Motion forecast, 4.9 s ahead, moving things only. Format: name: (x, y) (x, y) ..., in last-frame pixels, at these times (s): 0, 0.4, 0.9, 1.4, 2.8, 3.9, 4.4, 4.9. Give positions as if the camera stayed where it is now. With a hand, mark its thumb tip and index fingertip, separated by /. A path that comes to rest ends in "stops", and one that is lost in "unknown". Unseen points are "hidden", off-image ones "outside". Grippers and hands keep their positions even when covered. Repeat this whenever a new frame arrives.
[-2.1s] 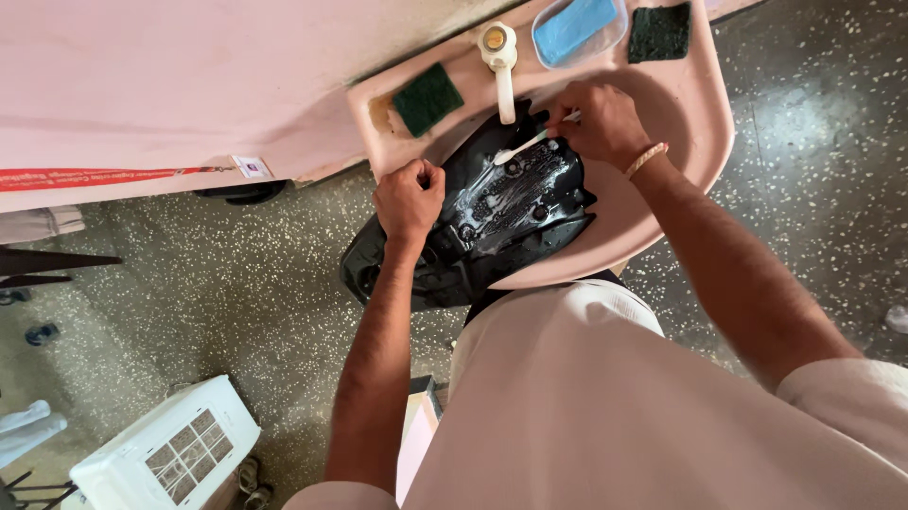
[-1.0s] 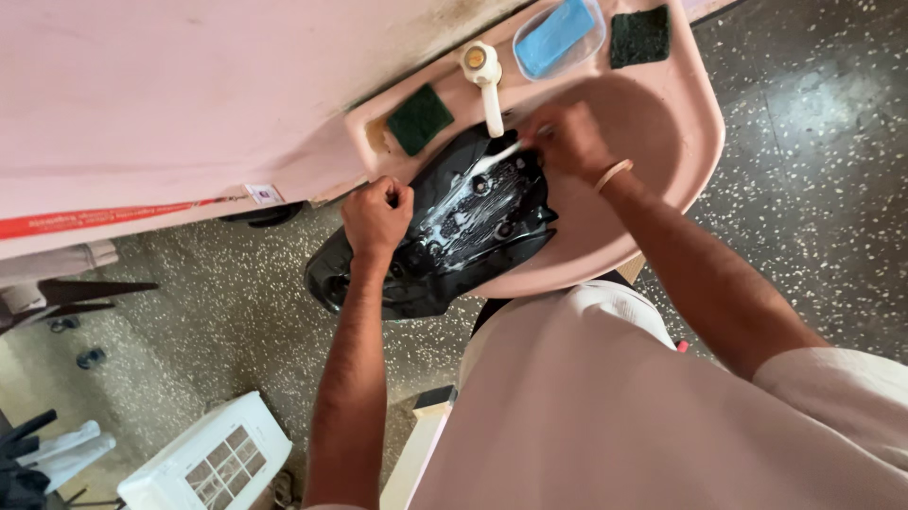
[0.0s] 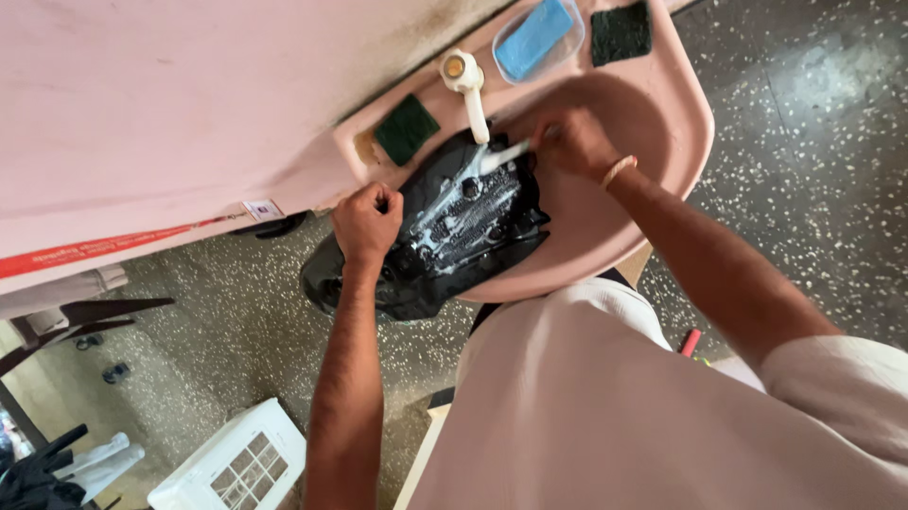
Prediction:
black plastic fender: (430, 235) (429, 237) (423, 244) (417, 256) (417, 267) (424, 261) stops
white and green toothbrush: (516, 150) (514, 164) (521, 159) (522, 158) (471, 169) (464, 173) (456, 183) (467, 194)
left hand: (393, 190)/(388, 201) (391, 188)/(387, 198) (441, 189)/(401, 179) (445, 190)/(415, 173) (443, 194)/(413, 179) stops
right hand: (536, 149)/(532, 144) (540, 154)/(541, 152) (545, 160)/(545, 157) (536, 168)/(540, 168) (471, 174)/(473, 191) (466, 181)/(467, 200) (457, 193)/(461, 211) (458, 195)/(463, 215)

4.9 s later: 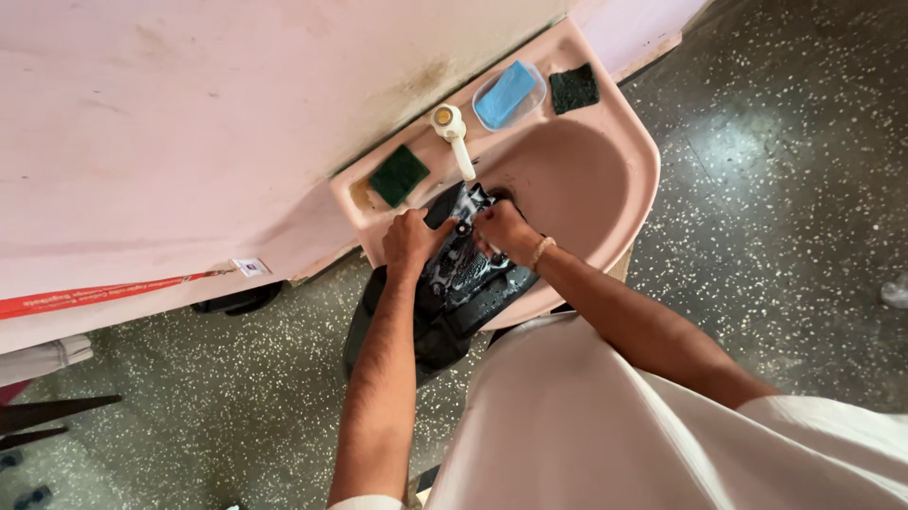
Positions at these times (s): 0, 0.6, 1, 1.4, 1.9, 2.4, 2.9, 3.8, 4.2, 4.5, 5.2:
white and green toothbrush: (475, 217) (495, 209) (496, 201) (495, 201) (492, 201) (499, 185) (495, 192) (527, 187) (528, 191) (523, 196) (526, 188)
right hand: (468, 219)/(473, 236) (517, 212)/(509, 208) (514, 204)/(507, 204) (515, 203)/(509, 198) (513, 201)/(510, 202) (513, 184)/(515, 185) (518, 196)/(508, 194) (545, 179)/(543, 183) (545, 186)/(545, 194) (545, 190)/(544, 193) (547, 176)/(555, 180)

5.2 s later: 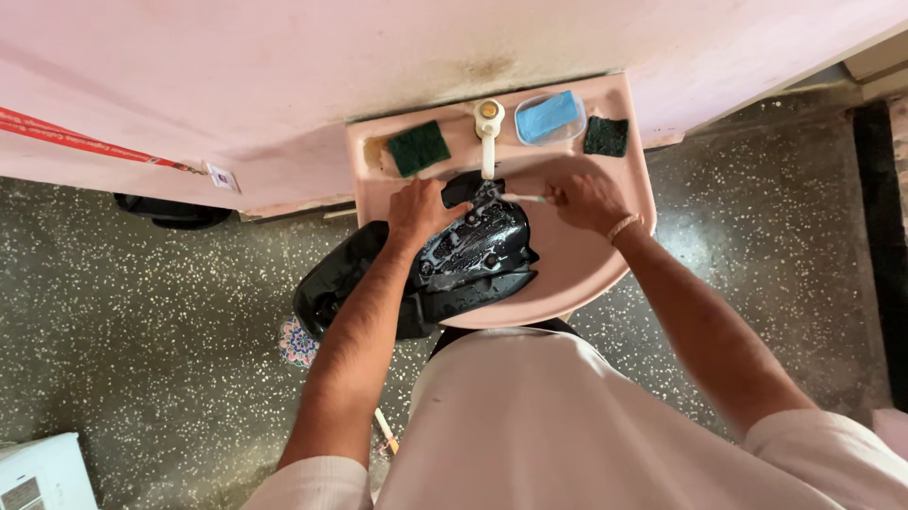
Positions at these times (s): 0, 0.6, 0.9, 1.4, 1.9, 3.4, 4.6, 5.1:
white and green toothbrush: (532, 198) (522, 204) (523, 227) (500, 219) (513, 205) (524, 222) (486, 229) (501, 239)
right hand: (556, 195)/(560, 201) (544, 211)/(538, 208) (542, 230)/(538, 233) (527, 223)/(520, 223) (529, 211)/(528, 209) (530, 261)/(524, 237) (505, 257)/(487, 233) (517, 261)/(500, 242)

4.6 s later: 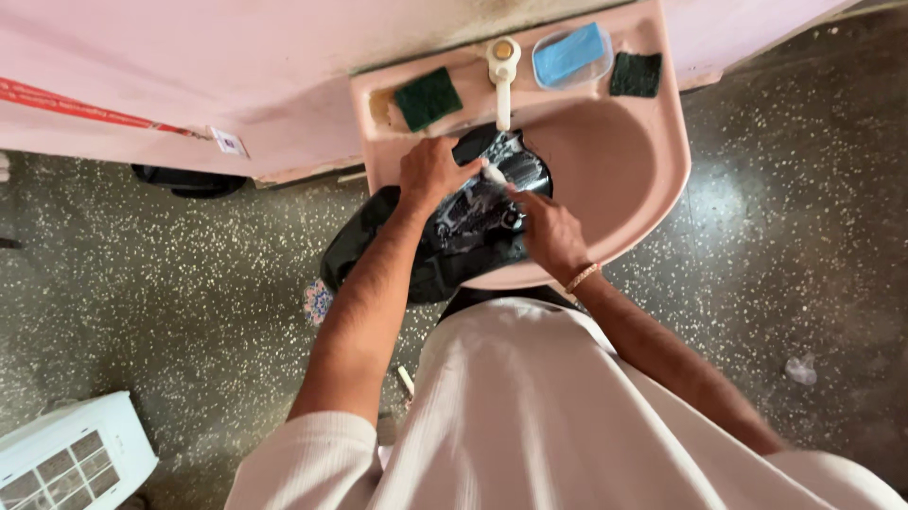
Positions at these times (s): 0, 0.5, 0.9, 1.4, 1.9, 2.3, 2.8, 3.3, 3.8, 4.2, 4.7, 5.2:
black plastic fender: (440, 227) (443, 229) (439, 240) (446, 245) stops
white and green toothbrush: (508, 187) (523, 197) (537, 200) (500, 225) (514, 222) (541, 203) (553, 212) (535, 220) (539, 198) (542, 197) (509, 198) (506, 170)
left hand: (482, 165)/(452, 152) (481, 166)/(451, 159) (465, 170)/(436, 169) (466, 170)/(434, 174) (465, 171)/(433, 175) (465, 173)/(434, 180) stops
right hand: (529, 216)/(509, 192) (541, 221)/(522, 200) (543, 222)/(532, 209) (522, 238)/(511, 221) (525, 250)/(508, 229) (554, 225)/(537, 199) (566, 223)/(547, 211) (546, 233)/(535, 218) (551, 210)/(534, 194) (548, 203)/(532, 187) (535, 209)/(515, 197) (523, 184)/(511, 169)

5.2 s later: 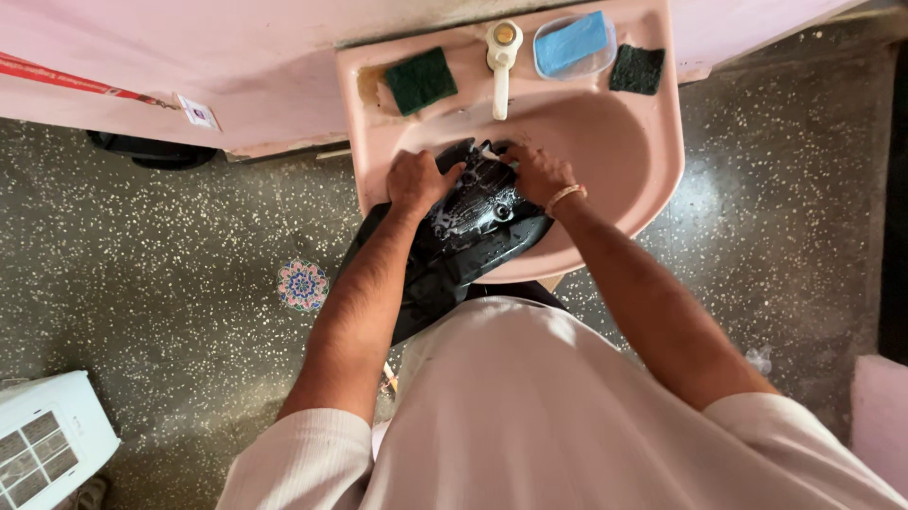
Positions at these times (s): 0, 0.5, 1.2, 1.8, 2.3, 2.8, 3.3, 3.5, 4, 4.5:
black plastic fender: (441, 241) (427, 248) (429, 247) (426, 248) (427, 246) (423, 248) (428, 250) (426, 249) stops
white and green toothbrush: (504, 162) (490, 210) (535, 207) (525, 225) (539, 216) (495, 235) (524, 214) (528, 208) (529, 203) (517, 210)
right hand: (521, 177)/(509, 160) (518, 230)/(505, 216) (539, 224)/(533, 205) (536, 229)/(524, 214) (548, 235)/(535, 220) (518, 259)/(501, 240) (545, 206)/(546, 210) (554, 203)/(548, 200) (544, 195)/(533, 196) (541, 204)/(536, 203)

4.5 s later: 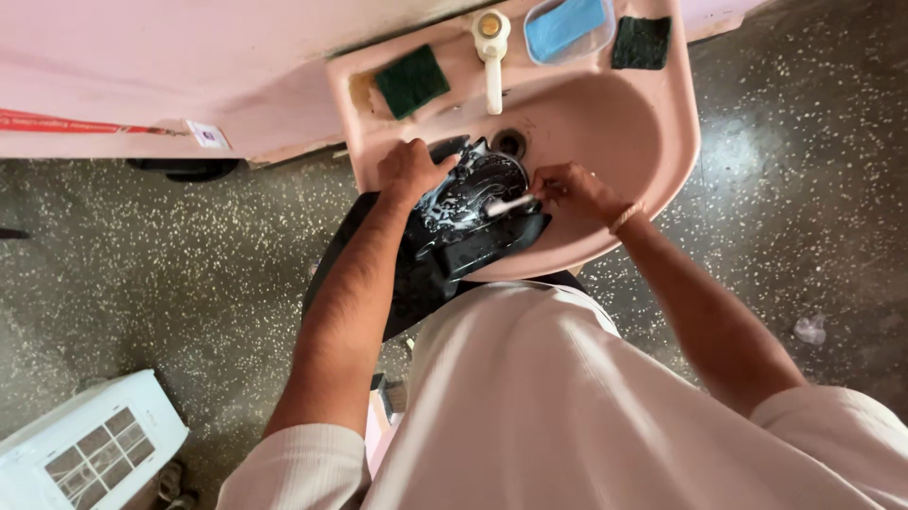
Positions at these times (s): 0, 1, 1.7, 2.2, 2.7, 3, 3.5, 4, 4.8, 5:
black plastic fender: (427, 241) (424, 243) (426, 240) (423, 240) (428, 243) (430, 243) (432, 243) (431, 244) (433, 244) (445, 250)
white and green toothbrush: (518, 203) (487, 240) (532, 232) (520, 226) (582, 26) (574, 54) (569, 29) (565, 31) (559, 180) (562, 207)
right hand: (542, 195)/(537, 195) (523, 244)/(518, 241) (551, 244)/(543, 233) (546, 235)/(537, 225) (602, 49)/(602, 33) (594, 49)/(598, 48) (599, 5)/(593, 10) (595, 21)/(600, 18) (591, 182)/(580, 177) (582, 223)/(577, 212)

